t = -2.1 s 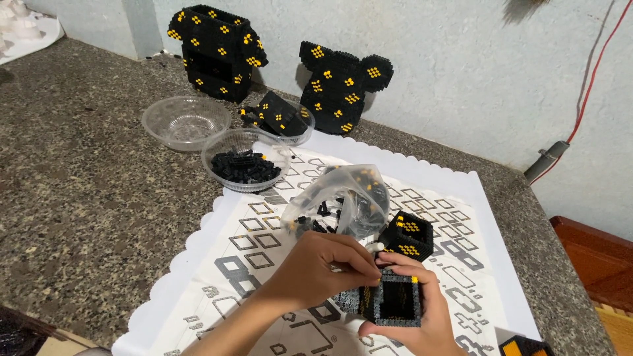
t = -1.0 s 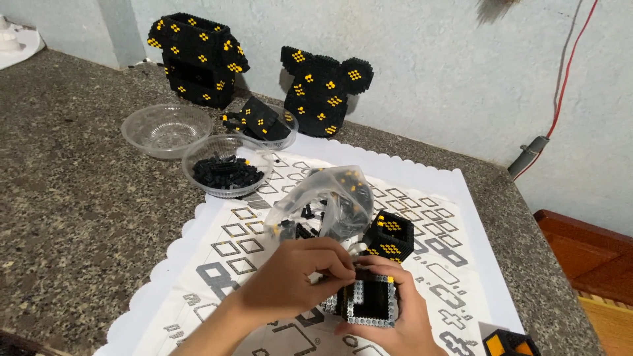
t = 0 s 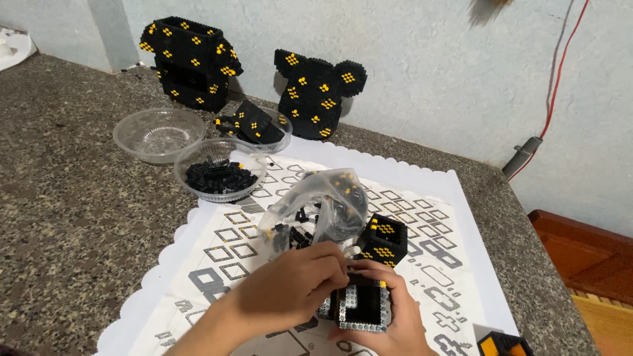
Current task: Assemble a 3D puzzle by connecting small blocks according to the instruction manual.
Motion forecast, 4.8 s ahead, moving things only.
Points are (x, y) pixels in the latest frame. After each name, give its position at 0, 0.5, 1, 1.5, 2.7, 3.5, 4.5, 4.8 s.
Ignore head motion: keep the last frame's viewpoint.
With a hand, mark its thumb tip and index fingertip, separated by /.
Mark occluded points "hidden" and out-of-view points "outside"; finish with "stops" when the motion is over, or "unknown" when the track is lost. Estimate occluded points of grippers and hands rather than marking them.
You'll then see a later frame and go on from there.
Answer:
black and yellow block leg under assembly: (358, 304) (360, 301) (352, 317) (356, 319) (357, 316) (355, 317) (356, 321) (352, 313)
small white plastic hammer: (351, 252) (351, 252) (351, 252) (351, 252) (326, 260) (368, 267) (293, 300) (309, 304)
left hand: (338, 281)/(340, 288) (328, 274)/(339, 289) (344, 288)/(341, 288) (347, 286)/(343, 274) (288, 300)/(292, 286) (325, 307)/(323, 300) (265, 310)/(270, 302) (331, 327)/(325, 264)
right hand: (331, 332)/(361, 269) (333, 332)/(365, 269) (343, 349)/(348, 278) (354, 351)/(351, 279) (363, 343)/(347, 277) (362, 349)/(350, 273) (367, 346)/(356, 273) (367, 332)/(364, 250)

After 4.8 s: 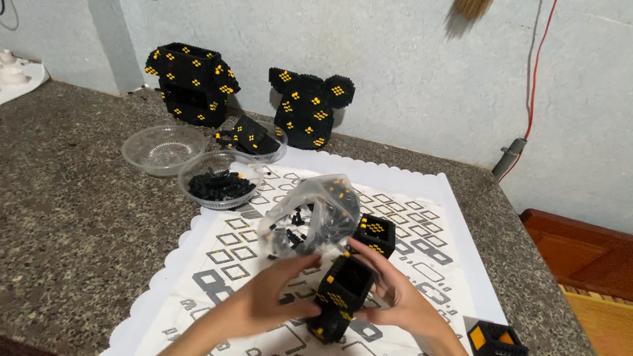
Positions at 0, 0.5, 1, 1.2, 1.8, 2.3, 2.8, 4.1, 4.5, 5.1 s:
left hand: (321, 309)/(317, 257) (336, 290)/(345, 260) (332, 301)/(348, 257) (334, 300)/(348, 260) (331, 300)/(349, 265) (330, 301)/(348, 267) (329, 300)/(347, 266) (332, 299)/(351, 254) (333, 302)/(346, 262) (332, 301)/(345, 261)
right hand: (354, 314)/(351, 241) (364, 282)/(343, 242) (341, 298)/(345, 252) (341, 298)/(349, 254) (338, 304)/(353, 258) (337, 304)/(353, 257) (338, 305)/(354, 259) (336, 305)/(352, 248) stops

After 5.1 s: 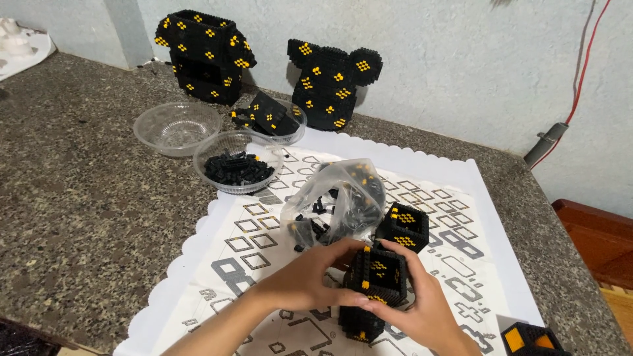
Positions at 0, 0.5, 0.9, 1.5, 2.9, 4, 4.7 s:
left hand: (366, 301)/(378, 256) (366, 301)/(379, 256) (367, 300)/(379, 256) (364, 299)/(378, 256) (311, 233)/(322, 221) (300, 203)/(315, 203) (322, 210)/(323, 215)

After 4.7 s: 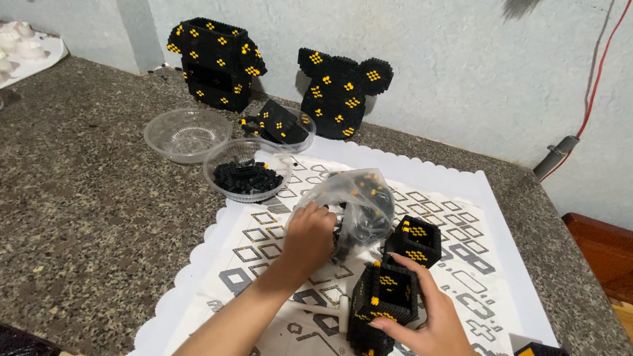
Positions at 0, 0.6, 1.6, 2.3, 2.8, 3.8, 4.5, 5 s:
black and yellow block leg under assembly: (382, 307) (382, 307) (383, 307) (382, 308) (397, 290) (392, 305) (372, 324) (381, 304)
tiny black building block: hidden (367, 233) (367, 247) (378, 250) (401, 269) (388, 293) (389, 283) (389, 276)
left hand: (329, 219)/(330, 223) (368, 234)/(367, 235) (370, 253)/(368, 249) (375, 250)/(376, 246) (392, 272)/(399, 267) (381, 290)/(389, 291) (376, 278)/(385, 277) (383, 275)/(391, 271)
right hand: (373, 317)/(392, 255) (373, 318)/(391, 255) (373, 319)/(391, 256) (371, 320)/(393, 256) (378, 299)/(414, 244) (393, 338)/(388, 260) (394, 352)/(381, 280) (360, 329)/(387, 269)

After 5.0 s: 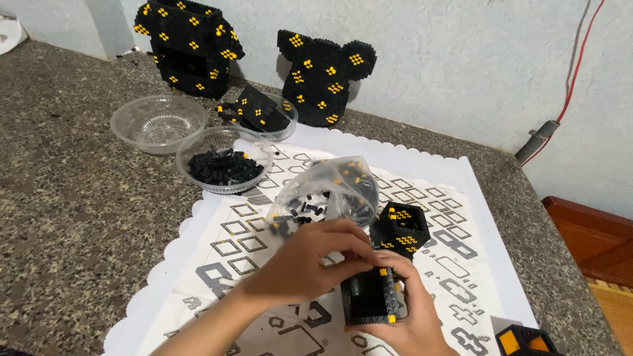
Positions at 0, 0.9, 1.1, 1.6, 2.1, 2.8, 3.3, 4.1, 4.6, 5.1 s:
small white plastic hammer: (310, 305) (310, 305) (310, 305) (310, 305) (310, 305) (310, 305) (310, 305) (388, 250) (401, 242) (421, 239)
left hand: (370, 267)/(378, 262) (376, 273)/(377, 272) (375, 273)/(375, 274) (373, 273)/(377, 270) (369, 271)/(375, 273) (362, 266)/(373, 267) (285, 286)/(292, 273) (326, 279)/(374, 242) (346, 268)/(393, 231) (360, 262)/(407, 231)
right hand: (348, 320)/(375, 259) (348, 319)/(376, 257) (347, 319)/(376, 257) (346, 319)/(375, 257) (347, 320)/(375, 257) (345, 316)/(374, 252) (342, 315)/(374, 257) (366, 311)/(378, 256) stops

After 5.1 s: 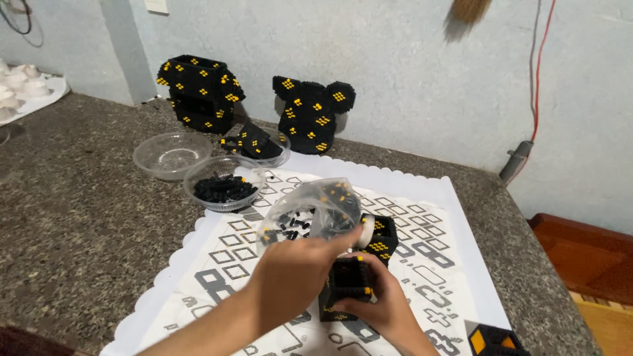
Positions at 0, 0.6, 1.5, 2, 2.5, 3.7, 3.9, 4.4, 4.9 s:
black and yellow block leg under assembly: (346, 288) (339, 290) (332, 314) (329, 313) (332, 316) (336, 315) (330, 304) (321, 287) (325, 283)
small white plastic hammer: (363, 233) (314, 254) (327, 277) (326, 296) (249, 191) (319, 270) (325, 270) (308, 248) (316, 267)
left hand: (321, 257)/(356, 230) (311, 281)/(318, 257) (311, 321)/(316, 272) outside/(328, 285) (238, 212)/(250, 211) (296, 300)/(309, 273) (301, 294)/(320, 272) (284, 265)/(301, 245) (284, 283)/(309, 262)
right hand: (333, 305)/(345, 260) (339, 307)/(341, 260) (341, 323)/(339, 250) (339, 332)/(327, 261) (336, 342)/(329, 272) (341, 342)/(337, 272) (331, 328)/(335, 265) (317, 313)/(330, 265) (322, 312)/(330, 268)

